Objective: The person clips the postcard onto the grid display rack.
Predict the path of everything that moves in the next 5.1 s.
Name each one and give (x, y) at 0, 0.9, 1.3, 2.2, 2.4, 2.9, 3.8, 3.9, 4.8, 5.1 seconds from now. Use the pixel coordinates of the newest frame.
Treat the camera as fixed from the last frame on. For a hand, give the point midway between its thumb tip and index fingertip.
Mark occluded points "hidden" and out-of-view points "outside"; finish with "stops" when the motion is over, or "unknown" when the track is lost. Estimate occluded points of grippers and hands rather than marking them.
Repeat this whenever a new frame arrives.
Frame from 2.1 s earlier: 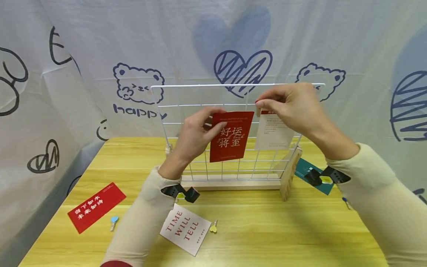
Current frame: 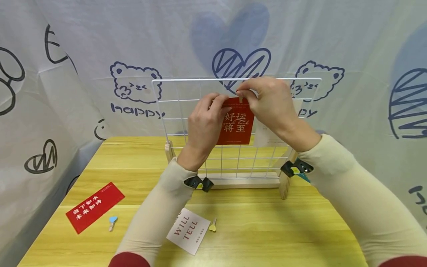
left hand: (226, 103) (226, 104) (227, 104) (228, 104) (228, 105) (225, 107) (218, 120) (216, 124) (207, 158) (205, 169)
right hand: (236, 92) (235, 94) (236, 94) (239, 95) (242, 95) (245, 99) (257, 110) (260, 112) (296, 130) (307, 137)

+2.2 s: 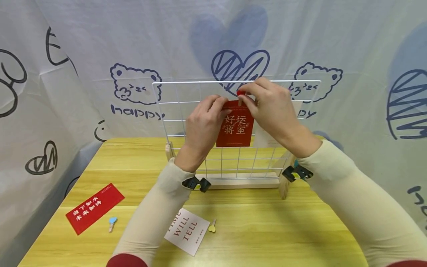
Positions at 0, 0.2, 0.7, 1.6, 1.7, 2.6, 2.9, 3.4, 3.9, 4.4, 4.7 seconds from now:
left hand: (226, 105) (227, 106) (224, 108) (216, 121) (215, 124) (206, 159) (204, 169) (197, 184) (193, 192) (193, 200) (192, 205)
right hand: (237, 95) (240, 96) (244, 100) (255, 111) (258, 113) (294, 131) (305, 137) (296, 158) (270, 179) (247, 194) (234, 199)

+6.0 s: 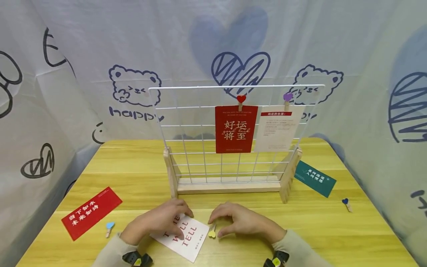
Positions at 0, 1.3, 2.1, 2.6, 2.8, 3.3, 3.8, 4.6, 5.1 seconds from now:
white TIME WILL TELL postcard: (181, 235) (179, 234) (178, 232) (179, 228) (179, 226) (184, 217) (190, 207) (193, 194) (196, 183)
wooden clip with yellow heart: (213, 232) (215, 234) (216, 230) (218, 223) (222, 219) (227, 208) (226, 194) (224, 168) (224, 166)
left hand: (189, 222) (190, 220) (189, 209) (188, 206) (187, 204) (187, 197) (188, 191) (187, 176) (189, 181)
right hand: (211, 225) (213, 229) (211, 226) (214, 217) (216, 215) (221, 201) (222, 189) (220, 163) (221, 160)

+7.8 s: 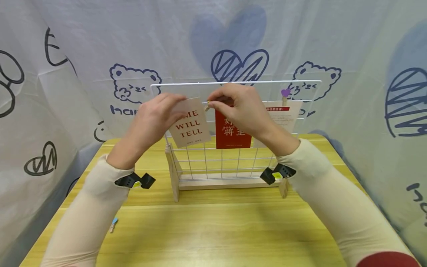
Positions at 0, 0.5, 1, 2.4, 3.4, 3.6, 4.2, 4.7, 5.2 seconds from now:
wooden clip with yellow heart: (208, 106) (202, 97) (199, 94) (192, 98) stops
left hand: (187, 108) (190, 104) (192, 106) (191, 108) (189, 111) (188, 112) (181, 111) (176, 117) (175, 128)
right hand: (207, 105) (203, 94) (199, 89) (191, 98) (193, 96) (194, 94) (201, 98) (218, 108) (237, 113)

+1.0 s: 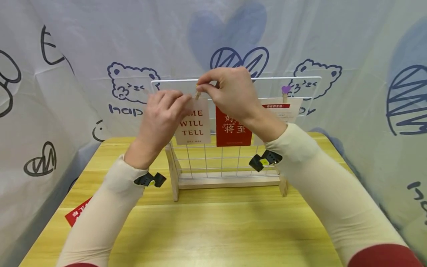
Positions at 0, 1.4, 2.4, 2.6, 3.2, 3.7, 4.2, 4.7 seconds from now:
wooden clip with yellow heart: (198, 93) (191, 97) stops
left hand: (191, 104) (190, 107) (188, 110) (187, 111) (180, 110) (175, 116) (174, 127) (171, 142)
right hand: (198, 87) (190, 97) (192, 94) (193, 93) (200, 97) (218, 107) (237, 112) (260, 118)

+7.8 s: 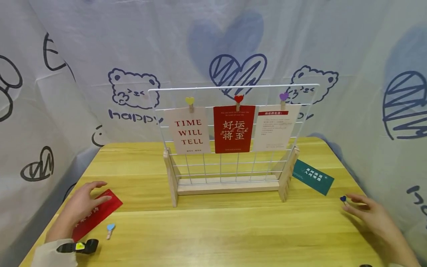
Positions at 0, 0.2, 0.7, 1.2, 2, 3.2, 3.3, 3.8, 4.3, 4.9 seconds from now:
long red card with two lines of Chinese text: (95, 215) (95, 215) (94, 215) (95, 215) (95, 215) (97, 216) (100, 213) (106, 214) (105, 213) (108, 211)
left hand: (114, 188) (111, 190) (105, 195) (103, 198) (106, 199) (113, 197) (114, 195) (121, 193) stops

